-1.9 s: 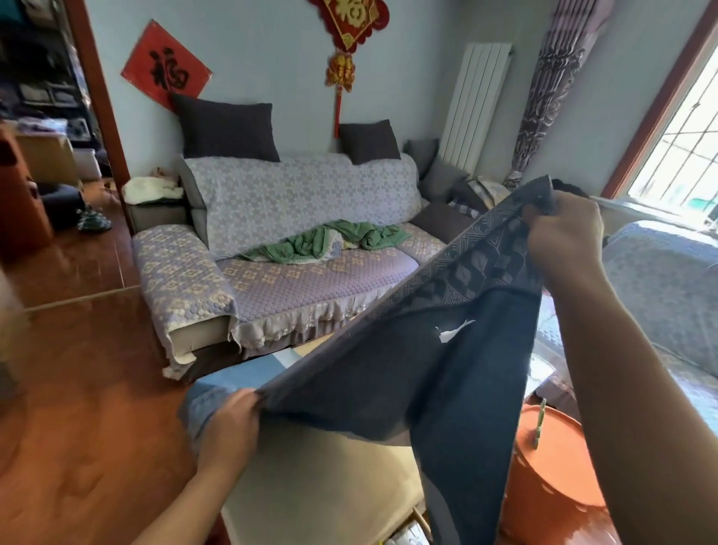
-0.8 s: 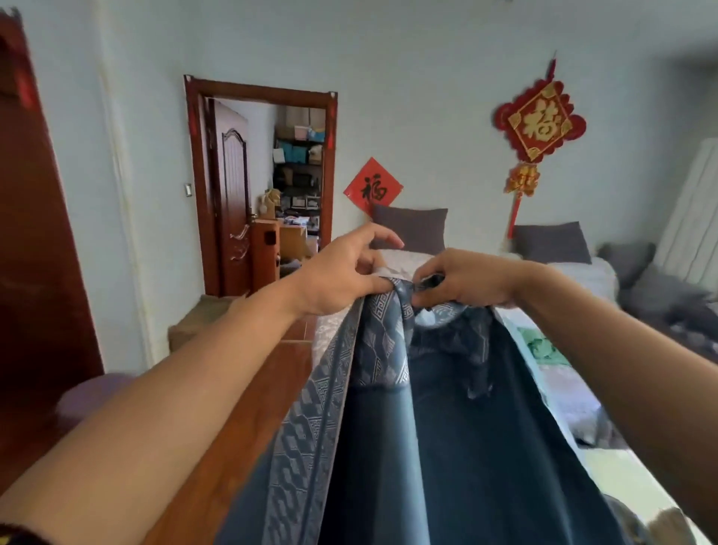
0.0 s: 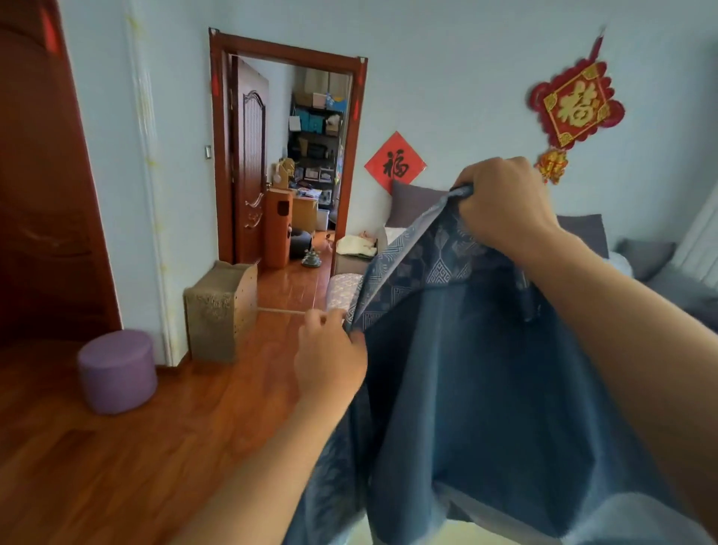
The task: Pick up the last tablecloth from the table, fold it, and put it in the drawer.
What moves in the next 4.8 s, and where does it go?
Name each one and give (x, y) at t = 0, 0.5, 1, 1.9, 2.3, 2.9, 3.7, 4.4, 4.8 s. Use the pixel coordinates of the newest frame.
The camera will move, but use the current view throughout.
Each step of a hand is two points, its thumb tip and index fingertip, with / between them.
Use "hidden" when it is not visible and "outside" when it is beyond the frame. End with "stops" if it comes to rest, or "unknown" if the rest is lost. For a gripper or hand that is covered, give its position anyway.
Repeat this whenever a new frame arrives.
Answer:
blue patterned tablecloth: (471, 376) (491, 391) (475, 420) (417, 413) (341, 380) (274, 434) (258, 394) (302, 457) (307, 502)
left hand: (356, 327)/(345, 308) (385, 305)/(390, 290) (379, 270)/(371, 292) (211, 374)/(216, 387) (105, 394)/(97, 403) (44, 382)/(30, 388) (76, 323)/(78, 317) (39, 495)/(42, 497) unknown
right hand: (481, 199)/(456, 198) (510, 203)/(490, 205) (508, 226)/(489, 229) (498, 246)/(482, 242) (479, 266)/(482, 266) (437, 338)/(435, 335) (428, 320)/(426, 318) (468, 513)/(449, 497) unknown

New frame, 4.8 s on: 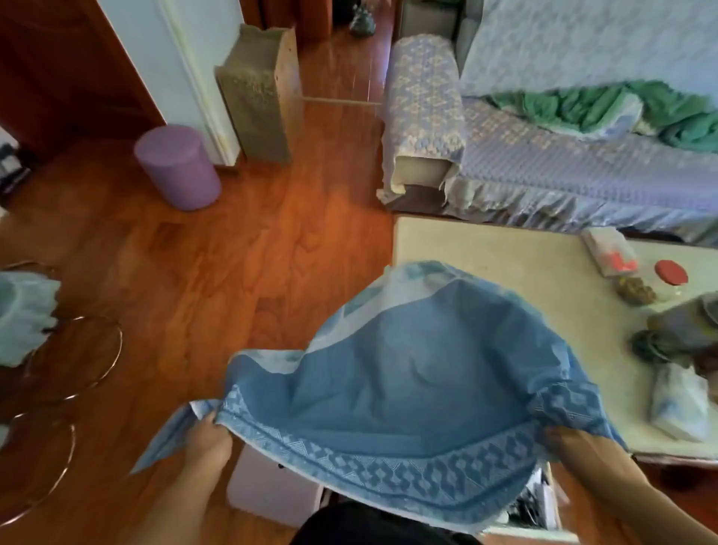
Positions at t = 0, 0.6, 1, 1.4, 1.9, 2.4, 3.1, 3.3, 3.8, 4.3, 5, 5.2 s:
blue patterned tablecloth: (408, 311) (424, 385) (422, 324) (424, 361) (447, 363) (439, 366) (459, 395) (466, 400) (538, 359) (533, 369) (486, 355) (486, 367)

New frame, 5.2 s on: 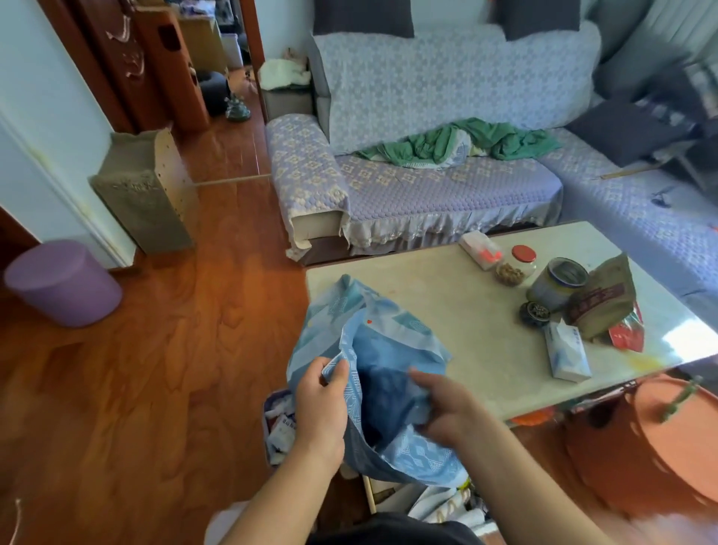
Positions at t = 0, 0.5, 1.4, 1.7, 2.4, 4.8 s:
blue patterned tablecloth: (376, 376) (362, 358) (358, 359) (361, 358) (392, 389) (335, 279)
left hand: (346, 359)/(351, 368) (365, 375)/(372, 379) (388, 393)/(381, 396) (380, 386)/(373, 395) (360, 340)/(358, 364) outside
right hand: (403, 371)/(396, 378) (363, 372)/(385, 367) (360, 382)/(363, 380) (359, 380)/(362, 380) (404, 371)/(400, 373) (468, 392)/(455, 360)

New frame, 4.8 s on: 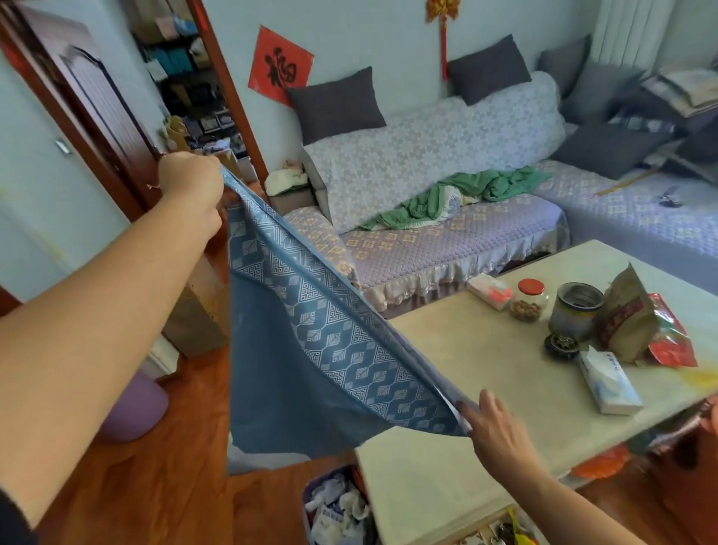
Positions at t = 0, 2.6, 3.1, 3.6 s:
blue patterned tablecloth: (314, 354) (221, 378) (246, 373) (247, 380)
left hand: (207, 155)/(211, 152) (126, 216)/(125, 211) unknown
right hand: (482, 444)/(461, 411) (425, 421)/(412, 408) (403, 338)/(389, 335) (418, 359)/(403, 355)

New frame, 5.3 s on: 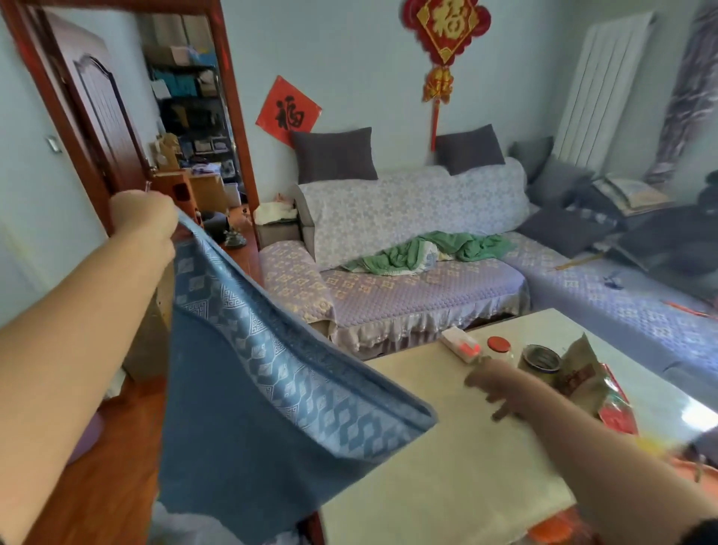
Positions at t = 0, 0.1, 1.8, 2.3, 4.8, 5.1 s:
blue patterned tablecloth: (258, 405) (251, 398) (358, 324) (328, 292) hidden (494, 459)
left hand: (159, 201)/(154, 195) (179, 190)/(178, 184) (125, 270)/(128, 266) (132, 233)/(137, 221) unknown
right hand: (474, 386)/(477, 384) (455, 433)/(450, 417) (503, 182)/(499, 189) (477, 195)/(476, 191) unknown

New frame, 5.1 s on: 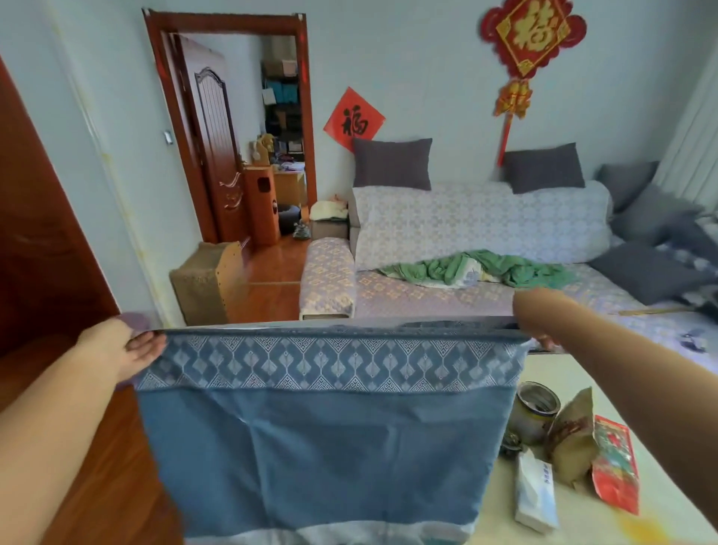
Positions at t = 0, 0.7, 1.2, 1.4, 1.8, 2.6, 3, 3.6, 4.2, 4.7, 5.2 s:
blue patterned tablecloth: (331, 433) (332, 448) (337, 437) (343, 407) (331, 377) (353, 449) (352, 495) (297, 407) (329, 295) (273, 258) (319, 413)
left hand: (138, 337)/(148, 329) (151, 355)/(166, 342) (132, 338)/(144, 332) (118, 313)/(135, 305) (168, 295)/(178, 286) outside/(220, 541) outside (285, 463)/(252, 416) (223, 284)/(219, 284) (172, 213)/(163, 219) (171, 491)/(186, 488)
right hand: (536, 321)/(541, 325) (491, 367)/(511, 372) (522, 324)/(521, 331) (548, 306)/(538, 307) (491, 286)/(489, 285) (519, 536)/(516, 516) outside/(364, 544) (345, 413)/(337, 394) (417, 198)/(418, 213) (389, 203)/(395, 202) (450, 425)/(446, 431)

